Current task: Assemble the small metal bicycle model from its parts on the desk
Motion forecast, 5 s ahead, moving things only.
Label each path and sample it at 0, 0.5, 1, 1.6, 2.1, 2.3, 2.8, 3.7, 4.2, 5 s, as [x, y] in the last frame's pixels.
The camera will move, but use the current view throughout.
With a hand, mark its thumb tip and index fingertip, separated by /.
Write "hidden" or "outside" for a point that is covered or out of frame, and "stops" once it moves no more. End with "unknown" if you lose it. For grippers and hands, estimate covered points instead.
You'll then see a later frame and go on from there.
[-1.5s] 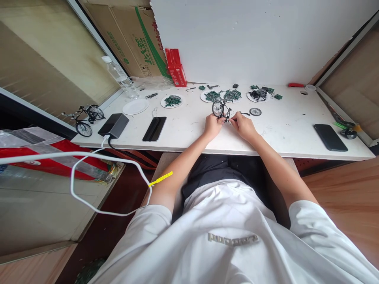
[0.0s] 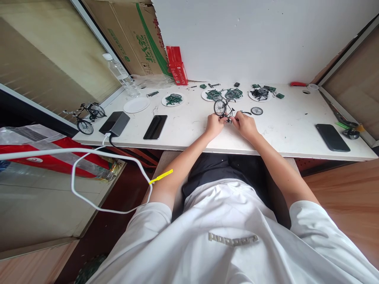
left hand: [226, 118]/[228, 116] [226, 117]/[228, 115] [225, 117]/[227, 114] [230, 114]/[228, 109] [232, 116]/[230, 110] [233, 116]/[230, 110] [235, 118]/[231, 112] [235, 118]/[231, 112] [235, 117]/[231, 112] [233, 115]/[230, 109]
right hand: [231, 117]/[234, 120] [231, 117]/[234, 119] [231, 119]/[234, 121] [239, 111]/[236, 115] [232, 115]/[233, 108] [232, 116]/[232, 110] [231, 117]/[232, 111] [232, 117]/[232, 112] [232, 116]/[232, 112] [246, 113]/[240, 108]

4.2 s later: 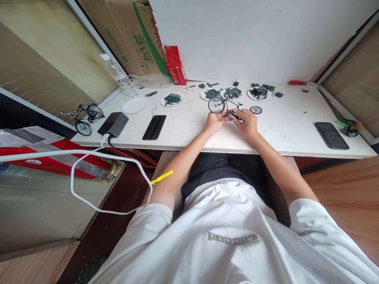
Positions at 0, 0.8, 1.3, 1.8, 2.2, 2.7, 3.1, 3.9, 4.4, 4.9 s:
small thin screwdriver: hidden hidden hidden [235, 114] [234, 114] [233, 115] [233, 116] [246, 110] [249, 107] [249, 106]
left hand: [234, 117]/[230, 111] [232, 115]/[229, 109] [227, 113]/[226, 107] [225, 116]/[226, 111] [225, 116]/[225, 113] [226, 114]/[225, 111] [226, 115]/[225, 111] [229, 110]/[227, 108] [235, 117]/[230, 111] [234, 115]/[228, 111]
right hand: [231, 116]/[231, 111] [245, 113]/[239, 108] [236, 111]/[234, 109] [233, 114]/[232, 113] [233, 115]/[231, 114] [231, 115]/[230, 114] [230, 115]/[230, 117] [238, 107]/[242, 113] [235, 109]/[246, 112] [234, 110]/[245, 113]

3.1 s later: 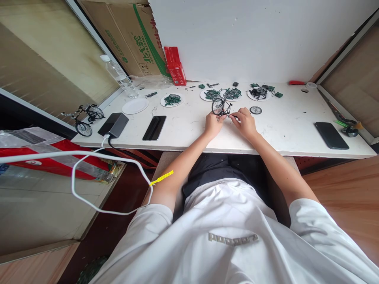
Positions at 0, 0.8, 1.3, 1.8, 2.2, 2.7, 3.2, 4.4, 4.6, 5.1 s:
partly assembled black model bicycle: [223, 108] [222, 106] [225, 109] [224, 108] [224, 108] [219, 106] [222, 108] [223, 106] [224, 106] [231, 106]
small thin screwdriver: [233, 116] [246, 110] [249, 107] [249, 106] [248, 107] [247, 107] [247, 108] [249, 106] [250, 106] [256, 105]
left hand: [226, 116]/[225, 111] [229, 110]/[227, 109] [235, 117]/[230, 112] [234, 116]/[228, 112] [234, 115]/[229, 112] [230, 111]/[225, 109] [232, 115]/[227, 112] [233, 113]/[227, 110] [233, 114]/[229, 110] [229, 116]/[223, 110]
right hand: [230, 116]/[230, 118] [238, 108]/[242, 113] [235, 109]/[245, 113] [234, 111]/[244, 113] [235, 111]/[245, 114] [233, 115]/[243, 113] [230, 116]/[243, 114] [236, 110]/[245, 113] [235, 112]/[247, 112] [237, 108]/[250, 111]

